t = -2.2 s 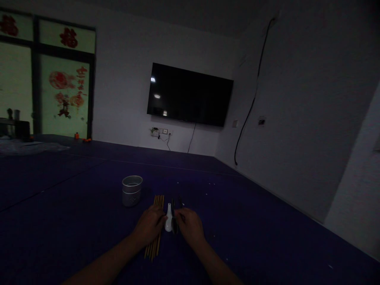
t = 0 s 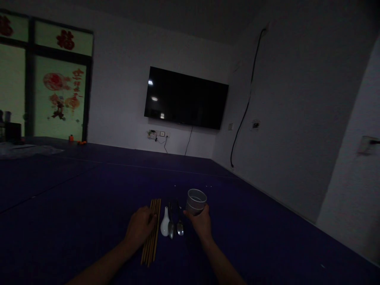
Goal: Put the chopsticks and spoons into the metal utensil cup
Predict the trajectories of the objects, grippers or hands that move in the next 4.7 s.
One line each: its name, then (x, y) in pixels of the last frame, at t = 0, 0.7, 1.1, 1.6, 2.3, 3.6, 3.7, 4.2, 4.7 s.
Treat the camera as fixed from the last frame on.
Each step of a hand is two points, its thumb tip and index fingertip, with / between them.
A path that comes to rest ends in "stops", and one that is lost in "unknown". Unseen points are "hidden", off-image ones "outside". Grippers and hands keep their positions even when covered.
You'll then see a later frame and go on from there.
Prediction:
left hand: (153, 216)/(154, 219) (152, 216)/(151, 219) (150, 218)/(151, 218) (152, 219)/(151, 218) (149, 219)/(148, 216) (147, 218)/(150, 214) stops
right hand: (186, 210)/(201, 201) (164, 225)/(162, 234) (167, 222)/(167, 233) (167, 222)/(169, 234) (167, 223)/(169, 235) (165, 227)/(167, 236) stops

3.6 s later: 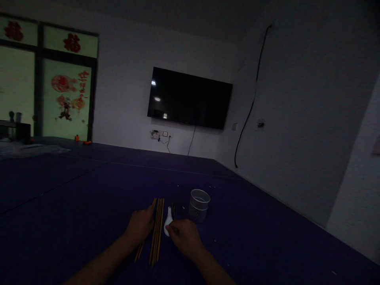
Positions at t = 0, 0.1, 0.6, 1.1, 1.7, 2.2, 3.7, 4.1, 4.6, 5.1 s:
right hand: (168, 227)/(170, 237) (168, 227)/(170, 237) (168, 228)/(169, 237) (168, 228)/(169, 238) (167, 230)/(166, 234) (166, 230)/(165, 234) (164, 232)/(163, 229) (165, 231)/(163, 229) (166, 231)/(164, 234) (166, 232)/(164, 235)

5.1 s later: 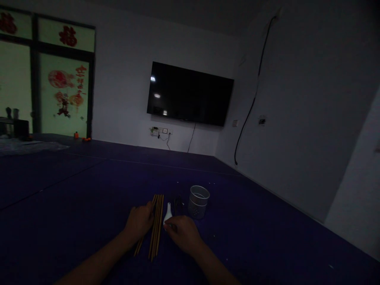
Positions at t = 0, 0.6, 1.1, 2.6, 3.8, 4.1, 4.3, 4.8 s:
pair of wooden chopsticks: (145, 225) (145, 225) (146, 226) (143, 225) (231, 194) (216, 190) stops
left hand: (151, 212)/(152, 212) (149, 215)/(153, 210) (151, 216)/(153, 210) (146, 214)/(151, 205) (159, 207)/(159, 213) (157, 212)/(157, 218) (156, 214)/(156, 219) (156, 214)/(155, 220)
right hand: (165, 227)/(164, 230) (166, 226)/(163, 226) (164, 229)/(163, 228) (165, 226)/(165, 233) (232, 194)/(225, 190) (216, 188)/(212, 190) (211, 188)/(208, 194) (211, 189)/(206, 195)

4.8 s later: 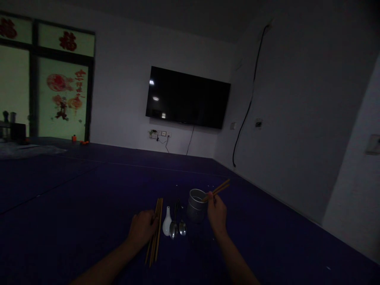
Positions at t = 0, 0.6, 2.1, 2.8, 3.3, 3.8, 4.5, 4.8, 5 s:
right hand: (210, 192)/(205, 198) (211, 193)/(212, 192) (171, 218)/(167, 220) (169, 221)/(165, 222) (167, 224)/(163, 228) (167, 225)/(164, 231) (167, 227)/(165, 234) stops

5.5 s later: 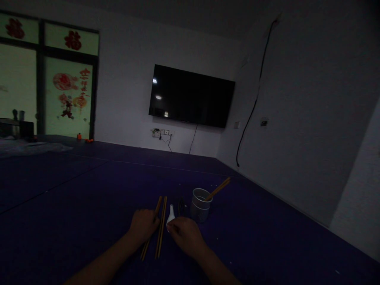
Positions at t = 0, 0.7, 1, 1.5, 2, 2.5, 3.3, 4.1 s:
pair of wooden chopsticks: (152, 227) (152, 228) (152, 227) (152, 228) (150, 229) (155, 223) (235, 200) (215, 192)
left hand: (157, 218)/(153, 223) (156, 218)/(153, 223) (156, 218)/(153, 223) (157, 218)/(153, 222) (155, 220)/(152, 222) (160, 213)/(158, 221) (163, 209)/(160, 219) (161, 218)/(157, 225)
right hand: (169, 228)/(168, 233) (169, 228)/(168, 234) (168, 230)/(166, 233) (168, 230)/(167, 235) (169, 228)/(168, 235) (169, 221)/(167, 228) (227, 199)/(219, 196) (209, 193)/(206, 199)

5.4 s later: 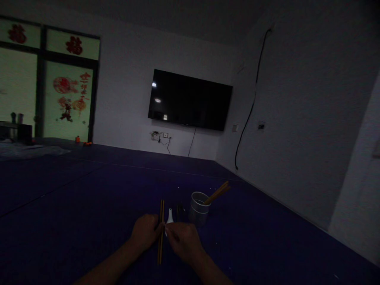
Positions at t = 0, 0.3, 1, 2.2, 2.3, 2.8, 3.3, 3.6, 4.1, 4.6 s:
right hand: (166, 229)/(162, 234) (171, 223)/(169, 235) (170, 226)/(170, 237) (169, 228)/(171, 239) (169, 229)/(170, 239) (167, 230)/(169, 240) (166, 232)/(168, 241) (167, 231)/(168, 241) (165, 237)/(166, 242) (162, 240)/(163, 245)

